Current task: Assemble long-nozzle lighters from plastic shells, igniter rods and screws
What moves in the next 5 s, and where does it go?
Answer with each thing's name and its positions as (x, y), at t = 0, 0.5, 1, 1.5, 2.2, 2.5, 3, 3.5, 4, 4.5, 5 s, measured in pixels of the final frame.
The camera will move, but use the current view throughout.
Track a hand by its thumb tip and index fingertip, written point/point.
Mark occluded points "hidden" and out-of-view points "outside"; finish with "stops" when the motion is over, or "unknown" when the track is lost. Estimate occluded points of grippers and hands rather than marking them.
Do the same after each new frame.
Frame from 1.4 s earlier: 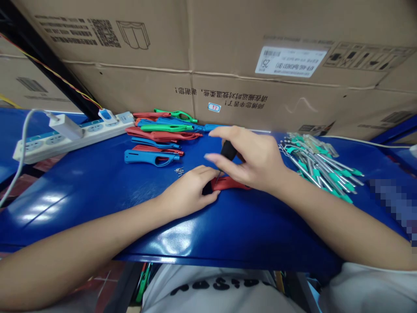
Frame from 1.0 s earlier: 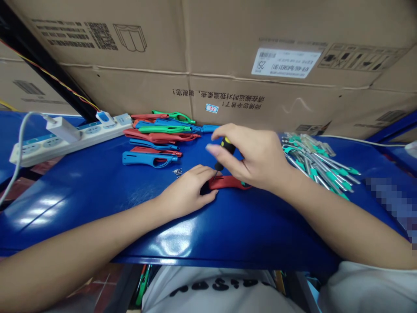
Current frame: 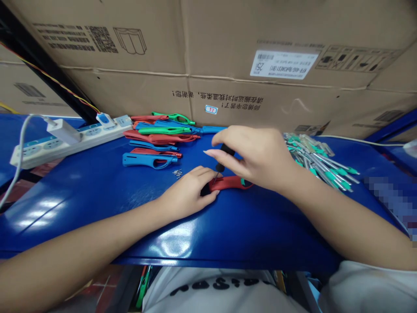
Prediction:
black and yellow screwdriver: (224, 156) (223, 153) (220, 155) (218, 154) (217, 152) (223, 157) (222, 152) (216, 153) (219, 152) (219, 152) (216, 155)
right hand: (209, 152)/(210, 145) (214, 154)/(207, 136) (222, 152)/(199, 135) (220, 154)/(199, 134) (212, 161)/(204, 135) (210, 164)/(203, 142) (215, 154)/(205, 129) (220, 149)/(200, 128) (213, 155)/(206, 138) (213, 153)/(206, 134) (216, 155)/(200, 137)

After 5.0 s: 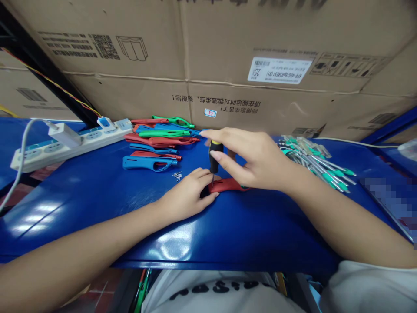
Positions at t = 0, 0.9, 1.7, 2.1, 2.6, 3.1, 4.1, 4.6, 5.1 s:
black and yellow screwdriver: (215, 157) (215, 158) (213, 157) (216, 159) (211, 158) (210, 162) (276, 160) stops
red long-nozzle lighter: (229, 184) (229, 185) (229, 184) (228, 185) (228, 185) (225, 187) (226, 146) (226, 140) (227, 138)
left hand: (218, 192)/(223, 184) (218, 192)/(222, 184) (218, 192)/(223, 182) (218, 192)/(222, 185) (218, 192)/(224, 183) (217, 194)/(220, 186) (208, 147)/(212, 147) (210, 142)/(209, 144) (211, 140)/(213, 138)
right hand: (215, 157)/(199, 140) (210, 160)/(205, 153) (218, 151)/(197, 145) (209, 161)/(200, 150) (213, 152)/(199, 144) (206, 166)/(199, 155) (270, 161)/(265, 156) (274, 164)/(270, 159) (270, 165)/(269, 161)

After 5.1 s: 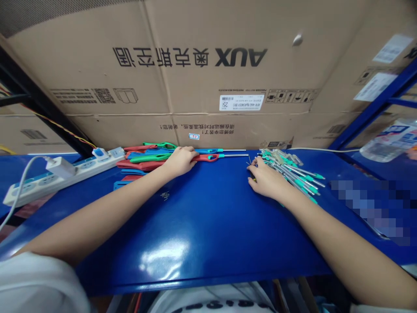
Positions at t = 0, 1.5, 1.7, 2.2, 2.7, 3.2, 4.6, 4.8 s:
green lighter shell half: (151, 157) (219, 201) (215, 199) (213, 189) (211, 191) (209, 191) (205, 188) (205, 188)
green lighter shell half: hidden (218, 206) (215, 204) (214, 196) (212, 206) stops
left hand: (195, 160)/(197, 158) (220, 211)/(222, 209) (211, 208)/(214, 192) (201, 199)/(203, 186) (208, 209)/(209, 195) (206, 212)/(210, 203) (205, 210)/(205, 202) (204, 211)/(206, 202)
right hand: (249, 178)/(249, 174) (228, 209)/(228, 209) (228, 207)/(230, 207) (229, 191)/(236, 197) (225, 200)/(238, 203) (224, 199)/(223, 197) (270, 169)/(275, 168) (267, 177)/(269, 178)

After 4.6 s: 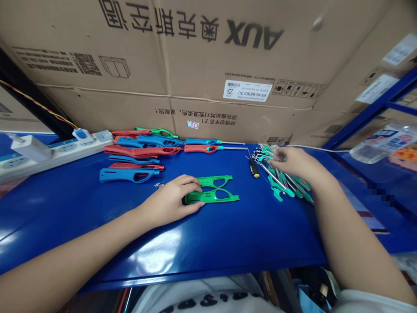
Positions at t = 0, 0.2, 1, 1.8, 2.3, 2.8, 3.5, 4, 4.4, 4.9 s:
metal igniter rod with wires: hidden hidden hidden (233, 167) (226, 181) (227, 195) (229, 197) stops
left hand: (203, 203)/(204, 195) (203, 203)/(204, 195) (202, 202)/(203, 195) (200, 189)/(192, 170) (201, 191)/(201, 190) (201, 190)/(196, 191) (201, 196)/(205, 195) stops
right hand: (270, 163)/(275, 163) (266, 172)/(268, 172) (264, 159)/(264, 159) (235, 172)/(234, 171) (229, 184)/(228, 184) (231, 197)/(230, 197) (236, 197)/(233, 198) stops

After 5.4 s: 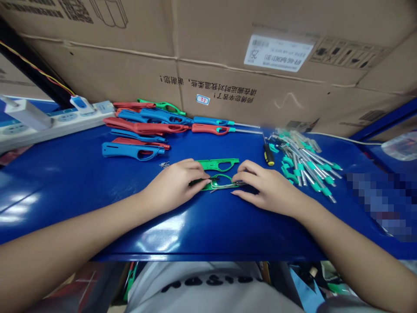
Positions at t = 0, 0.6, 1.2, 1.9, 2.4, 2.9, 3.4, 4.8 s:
metal igniter rod with wires: (237, 184) (228, 188) (228, 188) (227, 189) (228, 189) stops
left hand: (210, 182)/(211, 184) (211, 183)/(212, 185) (209, 190)/(209, 185) (214, 196)/(220, 180) (214, 195)/(218, 187) (213, 195)/(222, 192) (208, 197)/(220, 191) (210, 194)/(218, 194)
right hand: (236, 193)/(233, 183) (232, 192)/(232, 192) (232, 193)/(231, 193) (233, 186)/(235, 187) (231, 190)/(230, 187) (235, 194)/(232, 190) (237, 193)/(235, 193) (238, 198)/(232, 196)

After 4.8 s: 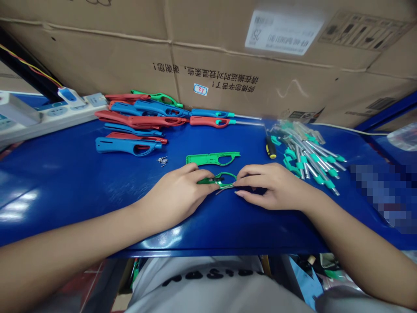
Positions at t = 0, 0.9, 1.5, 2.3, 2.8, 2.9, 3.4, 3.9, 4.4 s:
teal plastic trigger: hidden hidden hidden (249, 156) (228, 176) stops
left hand: (210, 189)/(218, 188) (203, 191)/(219, 182) (210, 185)/(219, 177) (210, 183)/(215, 172) (211, 188)/(215, 179) stops
right hand: (239, 193)/(233, 190) (238, 190)/(235, 190) (278, 143)/(278, 144) (255, 162)/(257, 161) (237, 180)/(238, 181) (234, 181)/(234, 183) (237, 179)/(235, 182) stops

